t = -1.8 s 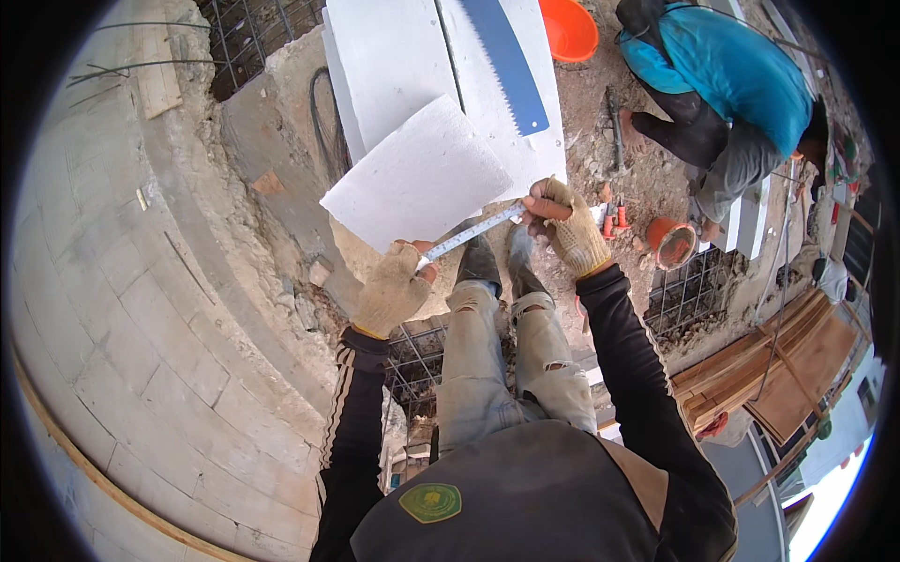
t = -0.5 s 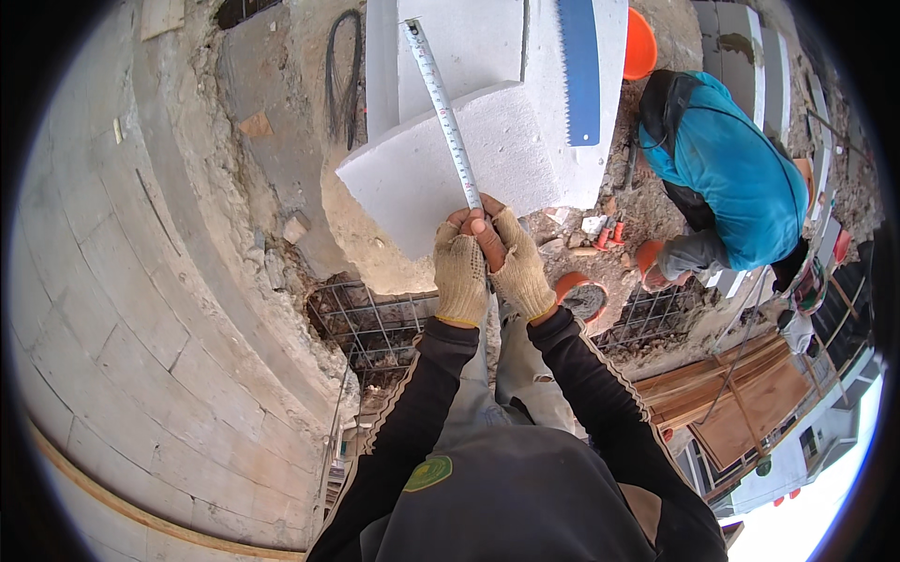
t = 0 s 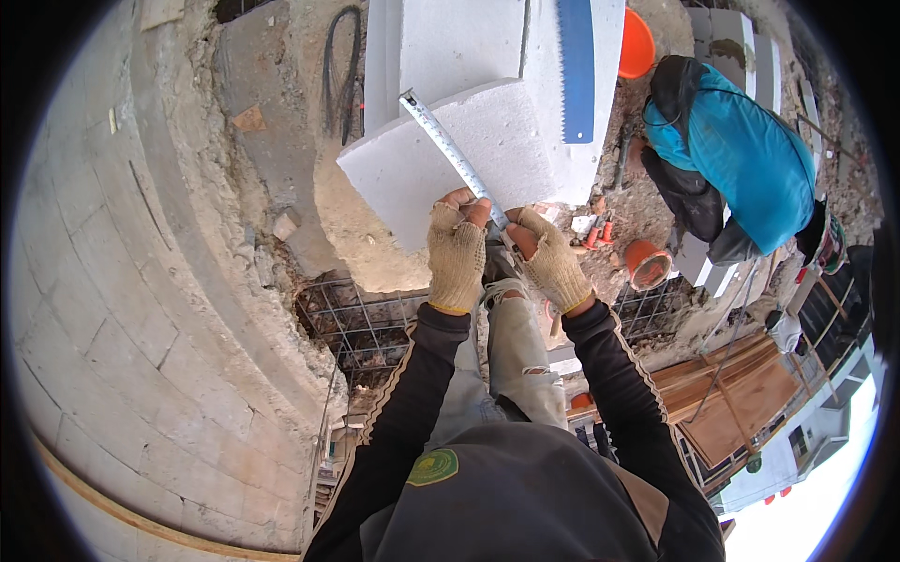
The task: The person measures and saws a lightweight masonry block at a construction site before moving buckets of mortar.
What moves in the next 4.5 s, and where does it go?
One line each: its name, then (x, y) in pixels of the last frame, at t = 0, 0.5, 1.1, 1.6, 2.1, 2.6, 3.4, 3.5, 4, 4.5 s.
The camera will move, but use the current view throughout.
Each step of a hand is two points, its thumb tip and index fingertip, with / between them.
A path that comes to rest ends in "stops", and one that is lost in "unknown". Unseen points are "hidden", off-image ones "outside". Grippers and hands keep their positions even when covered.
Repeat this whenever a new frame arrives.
orange tape measure: (461, 166) (525, 148) (512, 104) (515, 102) (518, 101) (517, 101) (516, 102) stops
left hand: (483, 205)/(477, 196) (471, 135)/(454, 123) (452, 134)/(434, 117) (453, 139)/(440, 120) (455, 139)/(443, 118) stops
right hand: (511, 230)/(509, 223) (586, 163)/(592, 162) (570, 87)/(573, 85) (588, 86)/(584, 88) (592, 85)/(586, 86) (586, 82)/(583, 78) (578, 85)/(589, 83) (579, 86)/(589, 83) (589, 91)/(587, 87) (580, 93)/(588, 89)

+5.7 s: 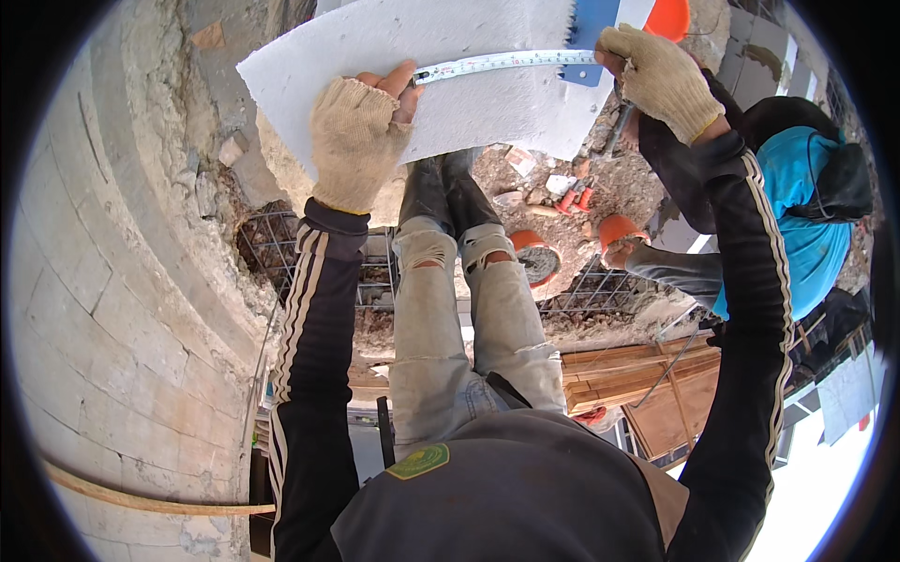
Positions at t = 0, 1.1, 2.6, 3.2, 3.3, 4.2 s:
orange tape measure: (515, 59) (534, 160) (572, 153) outside outside outside
short white masonry block: (411, 70) (411, 70) (411, 70) (411, 70) (411, 70) (380, 64)
left hand: (421, 93)/(413, 69) (445, 193)/(443, 173) (496, 83)/(506, 20) (498, 102)/(506, 39) (501, 104)/(507, 41) (524, 105)/(531, 48)
right hand: (603, 53)/(611, 53) (622, 162)/(613, 154) (562, 153)/(572, 148) outside outside (549, 91)/(551, 85)

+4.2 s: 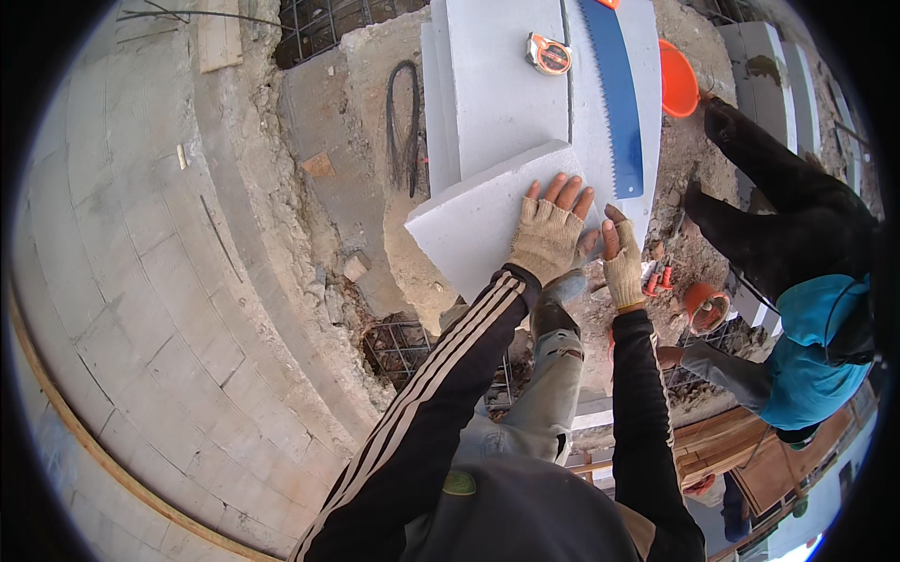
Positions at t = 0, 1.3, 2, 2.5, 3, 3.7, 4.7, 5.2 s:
short white masonry block: (495, 219) (481, 248) (500, 251) (511, 334) (510, 301) (504, 239) (494, 255) (500, 282)
left hand: (593, 236)/(588, 194) (460, 138)/(475, 170) (595, 214)/(571, 177) (584, 289)/(567, 257) (486, 207)/(489, 176) (558, 233)/(583, 190) (554, 269)/(578, 257) (545, 280)/(551, 259)
right hand: (607, 220)/(609, 209) (564, 296)/(557, 287) (533, 323)/(517, 305) (520, 393)/(518, 380) (551, 365)/(552, 353) (520, 313)/(514, 296) (513, 323)/(506, 310) (642, 168)/(655, 167)

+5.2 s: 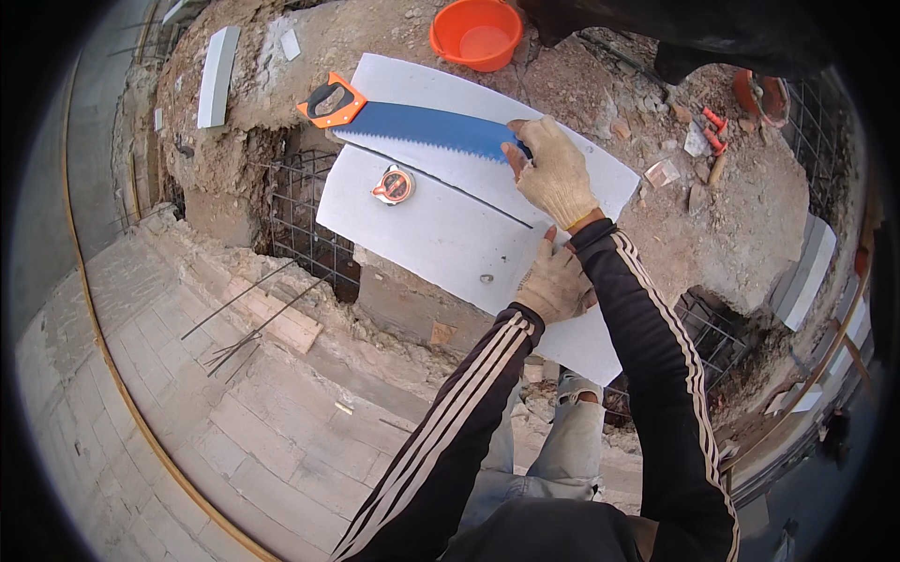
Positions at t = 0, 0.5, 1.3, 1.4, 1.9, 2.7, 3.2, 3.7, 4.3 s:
hand saw with orange handle: (415, 125) (339, 91) (337, 115) (332, 112) (706, 228) (694, 385) (595, 379) (587, 380) (580, 387)
left hand: (587, 295)/(577, 272) (604, 299)/(597, 274) (607, 299)/(608, 271) (605, 296)/(606, 268) (590, 280)/(593, 250) (580, 272)/(592, 248) (582, 274)/(594, 248) (583, 274)/(607, 261) (591, 280)/(608, 262)
right hand: (505, 155)/(513, 133) (334, 126)/(323, 111) (328, 145)/(337, 127) (318, 143)/(334, 129) (699, 344)/(718, 335) (695, 481)/(695, 460) (559, 483)/(574, 471) (558, 457)/(568, 451) (553, 465)/(558, 466)

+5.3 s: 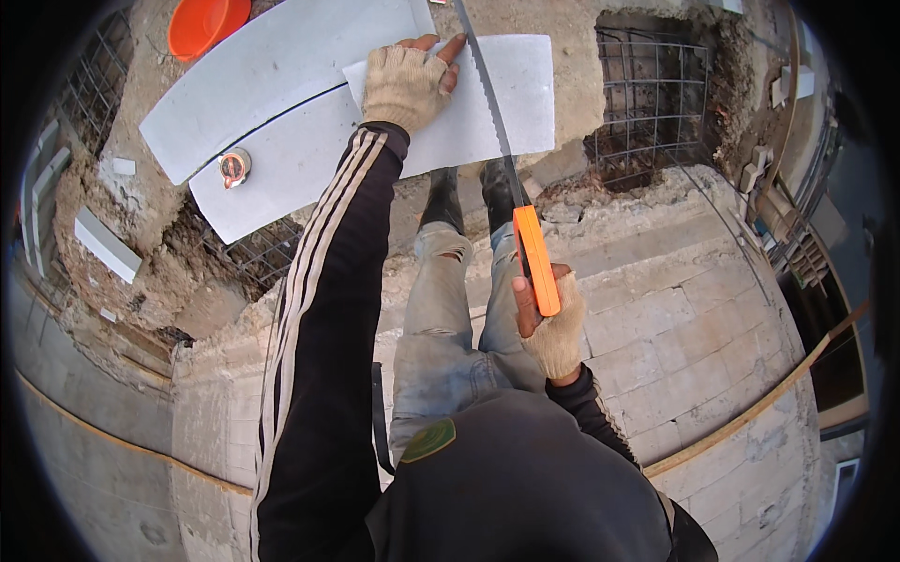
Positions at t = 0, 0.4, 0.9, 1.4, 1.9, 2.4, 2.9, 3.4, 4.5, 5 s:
hand saw with orange handle: (512, 180) (512, 184) (510, 162) (516, 170) (497, 119) (511, 189) (506, 176) (491, 94) (496, 140) (489, 95)
left hand: (450, 68)/(457, 39) (451, 69)/(457, 42) (452, 72)/(458, 44) (451, 66)/(438, 32) (447, 63)/(429, 48) (446, 66)/(427, 50) (447, 61)/(426, 44) (453, 61)/(433, 45) stops
right hand: (518, 278)/(536, 273) (516, 288)/(537, 284) (523, 289)/(543, 283) (522, 279)/(545, 275) (509, 236)/(534, 238) (521, 302)/(547, 296) (516, 267)/(546, 271) (509, 178)/(546, 188) (522, 223)/(550, 241) (501, 178)/(531, 200)

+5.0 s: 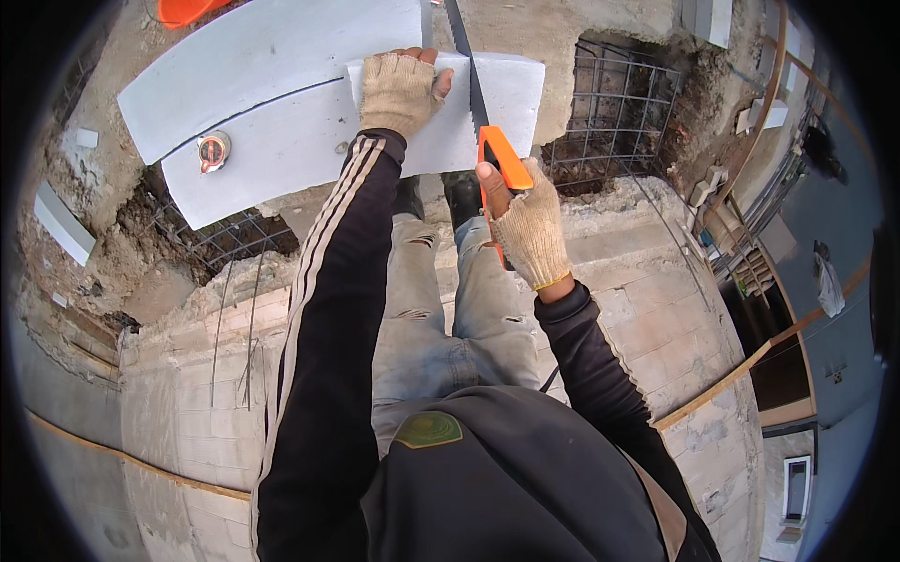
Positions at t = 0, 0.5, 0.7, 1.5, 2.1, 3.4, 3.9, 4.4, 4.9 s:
hand saw with orange handle: (481, 118) (477, 183) (480, 148) (476, 145) (481, 207) (477, 165) (479, 173) (475, 217) (477, 195)
right hand: (485, 195)/(505, 214) (481, 261)/(501, 259) (483, 229)/(501, 237) (469, 219)/(489, 228) (480, 280)/(497, 274) (480, 253)/(498, 253) (472, 246)/(490, 252) (474, 288)/(492, 281) (481, 278)/(496, 282)

